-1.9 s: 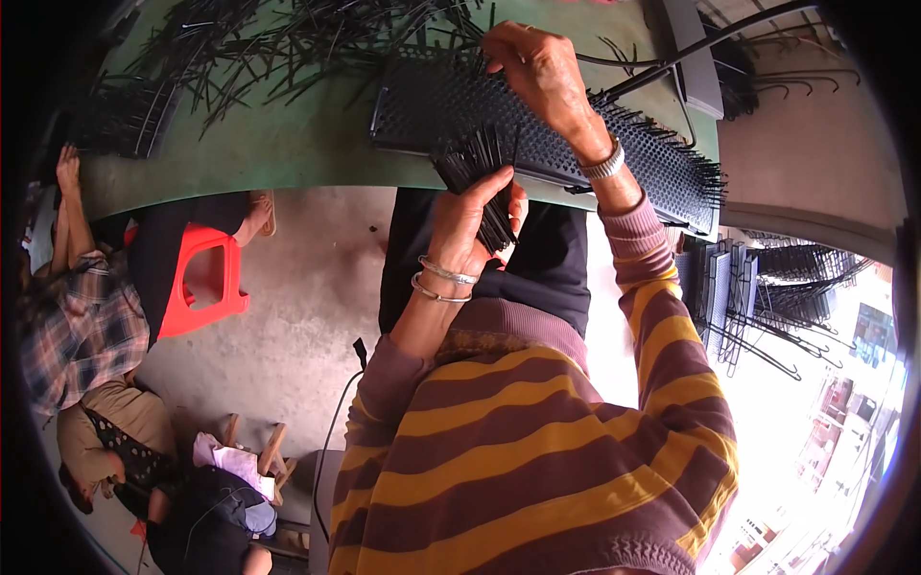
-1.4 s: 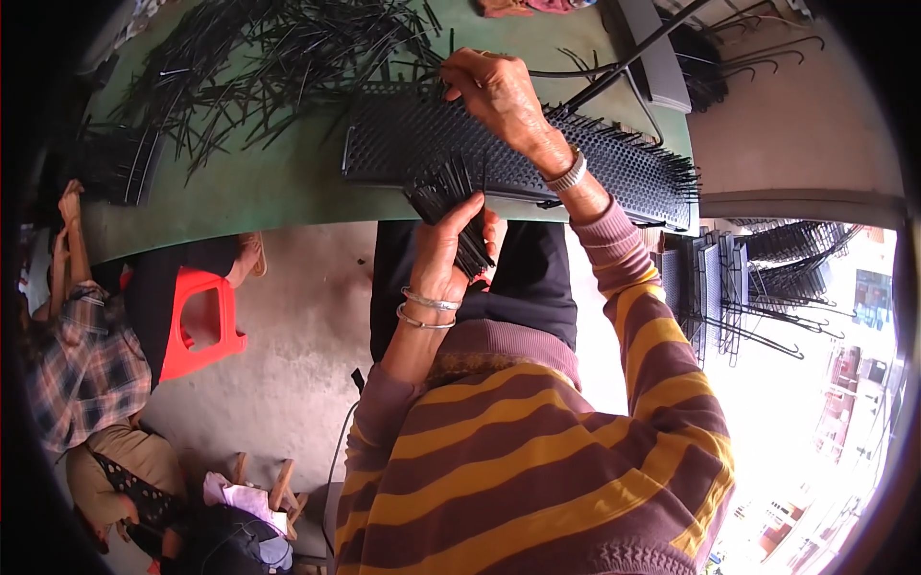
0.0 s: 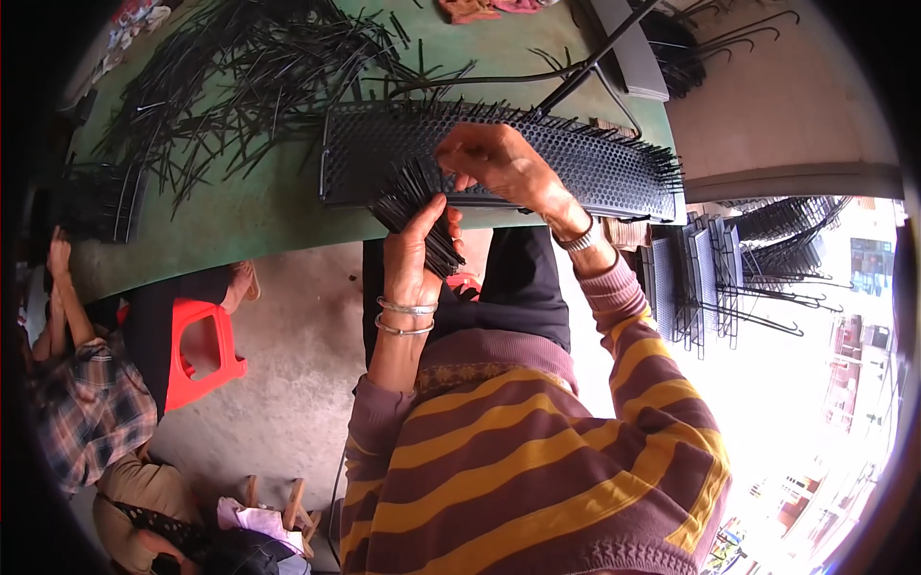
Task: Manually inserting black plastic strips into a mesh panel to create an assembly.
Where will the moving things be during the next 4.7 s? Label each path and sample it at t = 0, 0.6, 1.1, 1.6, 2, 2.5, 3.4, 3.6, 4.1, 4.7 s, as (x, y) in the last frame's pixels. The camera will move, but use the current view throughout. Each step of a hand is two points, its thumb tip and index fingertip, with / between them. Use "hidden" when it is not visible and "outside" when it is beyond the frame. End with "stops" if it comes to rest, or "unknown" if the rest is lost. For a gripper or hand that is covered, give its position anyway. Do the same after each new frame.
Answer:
bundle of black plastic strips: (417, 210) (429, 212) (451, 204) (462, 199) (432, 214) (440, 208) (426, 214) (426, 216) (440, 203) (432, 211)
left hand: (437, 197)/(444, 202) (445, 194)/(452, 203) (471, 193)/(475, 197) (486, 193)/(492, 197) (454, 190)/(456, 192) (461, 192)/(467, 209) (443, 188)/(449, 188) (445, 191)/(451, 198) (463, 186)/(470, 195) (457, 192)/(457, 197)
right hand: (448, 155)/(442, 156) (460, 88)/(461, 84) (451, 96)/(452, 90) (487, 161)/(482, 159) (504, 107)/(500, 104) (479, 87)/(474, 86) (476, 94)/(479, 87) (453, 89)/(454, 85) (434, 95)/(430, 88) (454, 117)/(460, 106)

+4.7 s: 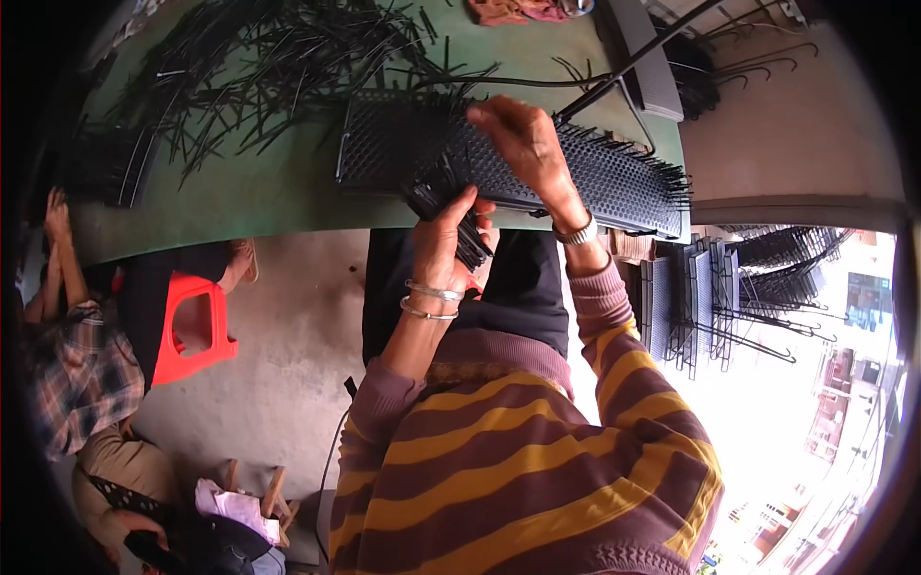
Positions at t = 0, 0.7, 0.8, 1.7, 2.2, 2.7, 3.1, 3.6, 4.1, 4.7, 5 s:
right hand: (478, 114)/(484, 104) (486, 94)/(491, 89) (477, 100)/(479, 95) (485, 154)/(479, 155) (493, 147)/(488, 147) (528, 103)/(524, 102) (525, 92)/(522, 90) (507, 105)/(503, 98) (496, 102)/(493, 84) (497, 99)/(498, 79) (505, 96)/(507, 85)

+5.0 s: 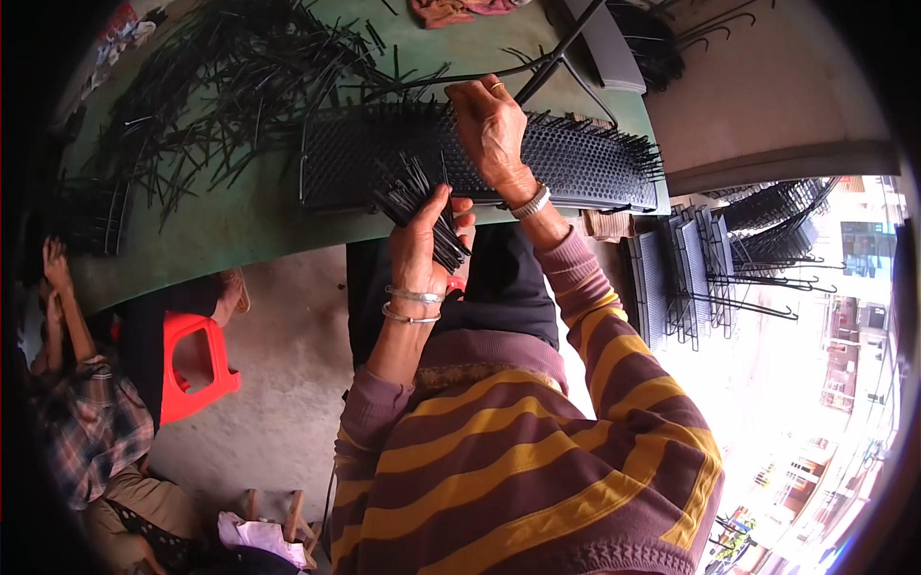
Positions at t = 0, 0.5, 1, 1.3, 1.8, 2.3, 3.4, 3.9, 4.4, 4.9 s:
bundle of black plastic strips: (419, 206) (427, 203) (433, 203) (430, 209) (443, 210) (437, 207) (430, 205) (439, 200) (445, 205) (444, 216)
left hand: (440, 185)/(446, 189) (449, 184)/(452, 188) (460, 190)/(462, 188) (448, 186)/(453, 184) (463, 189)/(468, 190) (459, 187)/(464, 195) (454, 189)/(459, 192) (452, 189)/(459, 191) (471, 191)/(474, 189) (460, 188)/(466, 186)
right hand: (452, 96)/(452, 84) (447, 115)/(451, 102) (465, 156)/(458, 159) (498, 96)/(493, 92) (481, 103)/(479, 95) (482, 99)/(478, 91) (464, 107)/(460, 98) (464, 114)/(460, 96) (473, 163)/(466, 160) (508, 102)/(509, 96)

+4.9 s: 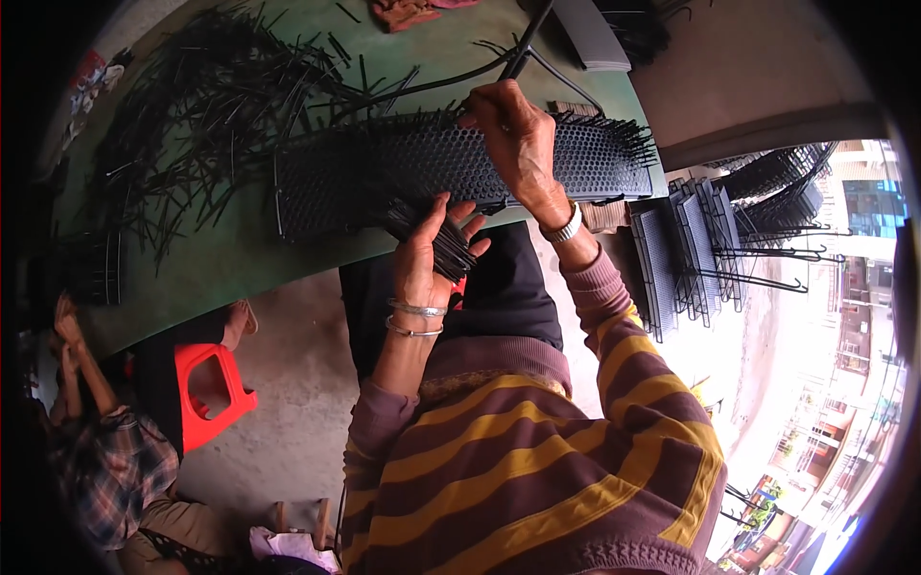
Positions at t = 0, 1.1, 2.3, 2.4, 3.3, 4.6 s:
bundle of black plastic strips: (427, 231) (427, 218) (438, 221) (437, 220) (451, 230) (448, 219)
left hand: (439, 201)/(447, 196) (446, 203)/(452, 202) (467, 206)/(472, 201) (460, 205)/(466, 201) (469, 207)/(474, 209) (469, 200)/(481, 212)
right hand: (478, 105)/(479, 99) (454, 109)/(451, 103) (473, 179)/(467, 178) (482, 171)/(476, 169) (493, 113)/(491, 105) (482, 98)/(476, 94)

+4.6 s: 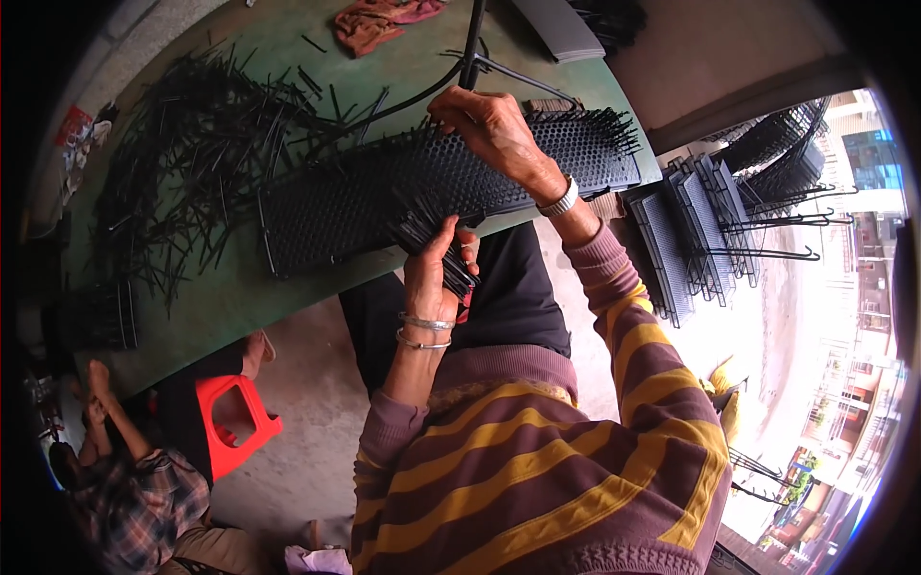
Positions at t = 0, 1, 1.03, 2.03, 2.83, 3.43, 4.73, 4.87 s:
bundle of black plastic strips: (430, 237) (428, 234) (429, 235) (424, 232) (422, 241) (447, 247) (438, 234) (439, 234)
left hand: (448, 216)/(462, 226) (447, 216)/(455, 222) (448, 217)/(455, 220) (444, 213)/(453, 217) (439, 216)/(445, 214) (461, 222)/(468, 223) stops
right hand: (445, 113)/(438, 110) (439, 121)/(433, 113) (438, 121)/(432, 113) (445, 140)/(430, 113) (481, 144)/(476, 141) (466, 111)/(462, 105) (456, 116)/(448, 111) (453, 118)/(447, 115)

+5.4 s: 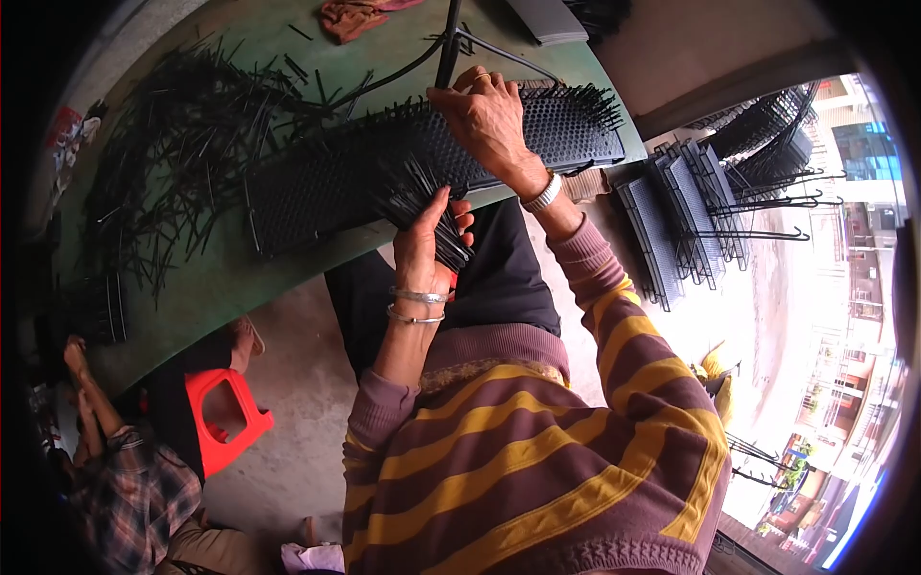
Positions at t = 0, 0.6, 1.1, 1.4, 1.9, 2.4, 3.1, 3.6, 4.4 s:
right hand: (443, 104)/(438, 89) (479, 93)/(478, 87) (453, 100)/(448, 85) (461, 146)/(458, 133) (483, 86)/(487, 81) (467, 83)/(463, 83) (467, 83)/(464, 79) (465, 89)/(463, 86) (452, 94)/(450, 88)

